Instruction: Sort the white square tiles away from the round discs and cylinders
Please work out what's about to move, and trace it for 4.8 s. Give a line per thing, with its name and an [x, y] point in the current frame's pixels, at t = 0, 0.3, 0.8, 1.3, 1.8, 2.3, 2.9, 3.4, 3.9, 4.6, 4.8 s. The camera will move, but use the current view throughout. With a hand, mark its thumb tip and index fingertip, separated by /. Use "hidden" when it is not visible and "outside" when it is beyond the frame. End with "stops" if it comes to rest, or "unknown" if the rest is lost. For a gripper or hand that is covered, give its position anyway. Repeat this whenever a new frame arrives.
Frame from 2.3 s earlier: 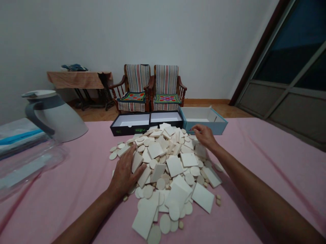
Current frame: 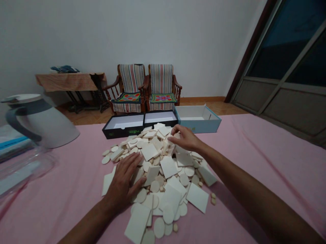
handful of white discs and tiles: hidden hidden [189, 141] [197, 136] [144, 140] [139, 151] hidden hidden hidden hidden hidden
left hand: [142, 176]/[143, 157] [142, 175]/[143, 157] [142, 175]/[143, 157] [143, 176]/[142, 156] [144, 174]/[125, 150] [143, 172]/[131, 150] [135, 167]/[129, 150] stops
right hand: [172, 138]/[173, 136] [182, 135]/[185, 135] [185, 145]/[186, 143] [192, 137]/[194, 138] [139, 148]/[142, 143] [166, 138]/[165, 137] [203, 166]/[194, 150] [199, 162]/[195, 153] [200, 153]/[200, 149] [194, 139]/[192, 142] [192, 146]/[188, 145]

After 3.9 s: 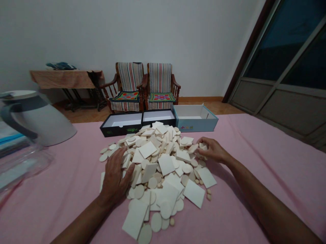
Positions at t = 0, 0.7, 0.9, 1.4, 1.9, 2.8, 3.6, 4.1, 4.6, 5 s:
white square tile: hidden hidden hidden hidden [185, 145] [187, 143] [209, 141] stops
white square tile: hidden hidden hidden hidden hidden hidden [187, 148] [187, 148] [187, 147] [204, 137]
left hand: [132, 164]/[127, 148] [131, 165]/[127, 149] [132, 165]/[128, 148] [132, 164]/[128, 148] [130, 164]/[126, 148] [142, 170]/[143, 158] [149, 165]/[149, 150] stops
right hand: [196, 151]/[197, 147] [191, 137]/[189, 141] [189, 144]/[186, 143] [188, 145]/[184, 141] [186, 147]/[187, 145] [185, 145]/[186, 142] [200, 158]/[195, 151] [211, 137]/[214, 132] [190, 148]/[191, 147] [201, 141]/[202, 135]

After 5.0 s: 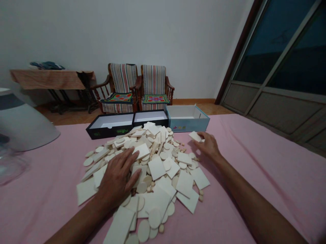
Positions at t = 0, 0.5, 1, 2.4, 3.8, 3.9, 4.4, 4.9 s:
white square tile: [196, 137] [205, 137] hidden hidden hidden hidden hidden hidden
white square tile: [184, 158] [184, 158] [209, 136] [211, 139] stops
left hand: [138, 169]/[139, 153] [137, 169]/[139, 153] [138, 169]/[139, 153] [137, 169]/[139, 154] [94, 149]/[110, 149] [95, 150]/[109, 149] [97, 152]/[110, 147] [100, 150]/[110, 148]
right hand: [193, 141]/[195, 136] [187, 164]/[182, 154] [206, 138]/[208, 132] [198, 161]/[190, 150] [173, 149]/[173, 147] [156, 149]/[155, 147] [129, 138]/[127, 136] [192, 155]/[184, 148]

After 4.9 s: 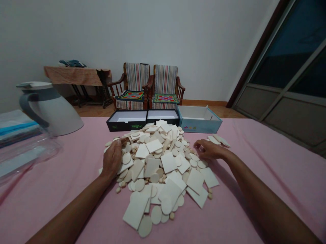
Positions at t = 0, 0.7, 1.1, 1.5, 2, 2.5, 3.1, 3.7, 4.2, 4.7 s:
round disc: hidden [191, 145] [194, 146] [157, 138] hidden hidden hidden hidden hidden hidden
round disc: hidden hidden hidden hidden hidden [203, 164] [205, 159] [145, 137] hidden hidden
white square tile: [169, 162] [169, 162] [169, 162] [169, 162] [169, 162] [169, 162] [169, 162] [169, 162] [167, 162] [178, 156]
left hand: [120, 140]/[126, 140] [121, 141]/[127, 140] [120, 141]/[126, 140] [115, 140]/[126, 140] [111, 140]/[123, 140] [115, 139]/[122, 139] [112, 139]/[121, 139] [122, 146]/[128, 141] [121, 144]/[127, 141] [116, 141]/[123, 140]
right hand: [201, 155]/[194, 147] [192, 150]/[189, 146] [193, 149]/[192, 146] [156, 144]/[154, 140] [150, 134]/[149, 132] [210, 161]/[204, 156] [208, 163]/[206, 159] [147, 142]/[146, 135] [170, 165]/[166, 153] [179, 152]/[181, 150]

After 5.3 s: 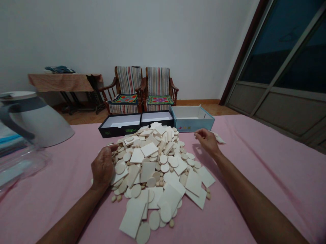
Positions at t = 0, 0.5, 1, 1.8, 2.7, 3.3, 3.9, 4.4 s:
white square tile: [193, 147] [208, 138] hidden hidden hidden hidden hidden hidden
white square tile: hidden [176, 142] [209, 133] hidden hidden hidden hidden hidden
white square tile: hidden hidden hidden [194, 141] [205, 134] hidden hidden hidden
right hand: [196, 135]/[196, 135] [180, 141]/[180, 141] [194, 141]/[193, 141] [197, 140]/[196, 139] [183, 147]/[180, 140] [173, 143]/[171, 141] [178, 140]/[179, 139] [177, 140]/[177, 140]

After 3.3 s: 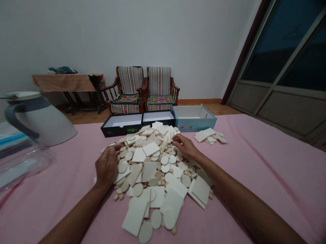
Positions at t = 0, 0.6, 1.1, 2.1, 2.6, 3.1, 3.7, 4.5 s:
white square tile: [208, 176] [208, 176] [208, 176] [208, 176] [208, 176] [208, 176] [208, 176] [210, 158]
right hand: [175, 142]/[172, 140] [179, 139]/[180, 138] [178, 139]/[178, 140] [174, 140]/[171, 140] [204, 133]/[204, 129] [171, 141]/[169, 129] [202, 140]/[201, 134] [209, 155]/[212, 152]

